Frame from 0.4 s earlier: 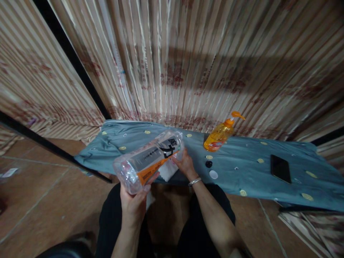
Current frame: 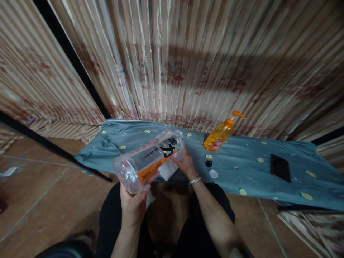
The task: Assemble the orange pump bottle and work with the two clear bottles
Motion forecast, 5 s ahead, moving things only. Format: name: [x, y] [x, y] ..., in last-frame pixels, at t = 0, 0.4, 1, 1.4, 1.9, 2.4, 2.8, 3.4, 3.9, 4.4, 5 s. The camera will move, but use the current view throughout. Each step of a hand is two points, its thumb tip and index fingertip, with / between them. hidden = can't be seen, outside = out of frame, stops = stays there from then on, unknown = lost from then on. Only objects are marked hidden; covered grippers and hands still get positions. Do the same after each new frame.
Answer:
large clear bottle with orange label: [147, 160] [147, 160] [146, 158] [146, 158] [144, 158] [142, 156] [142, 155] [142, 152] stops
left hand: [149, 180]/[133, 159] [149, 180]/[133, 159] [147, 178]/[136, 163] [147, 177]/[136, 162] [146, 177]/[134, 161] [140, 176]/[128, 158] [140, 173]/[131, 159] [139, 168]/[131, 159] stops

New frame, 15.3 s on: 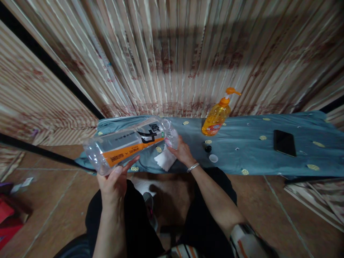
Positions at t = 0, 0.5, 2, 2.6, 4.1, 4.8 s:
left hand: [124, 162]/[115, 151] [124, 162]/[114, 148] [125, 161]/[109, 144] [124, 161]/[114, 148] [125, 160]/[112, 147] [125, 159]/[108, 143]

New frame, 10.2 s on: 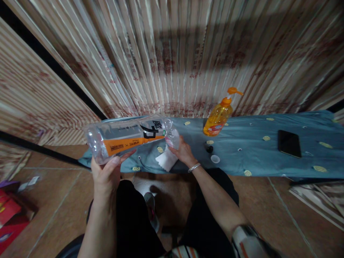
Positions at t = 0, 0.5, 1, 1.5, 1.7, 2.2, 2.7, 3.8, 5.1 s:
large clear bottle with orange label: [127, 137] [126, 136] [126, 136] [126, 135] [126, 135] [126, 134] [126, 133] [124, 131] [126, 128]
left hand: [124, 154]/[116, 146] [122, 154]/[113, 136] [123, 153]/[112, 133] [123, 152]/[114, 137] [122, 151]/[113, 133] [123, 151]/[107, 127] [121, 150]/[108, 128] [118, 146]/[108, 132] [117, 144]/[108, 124]

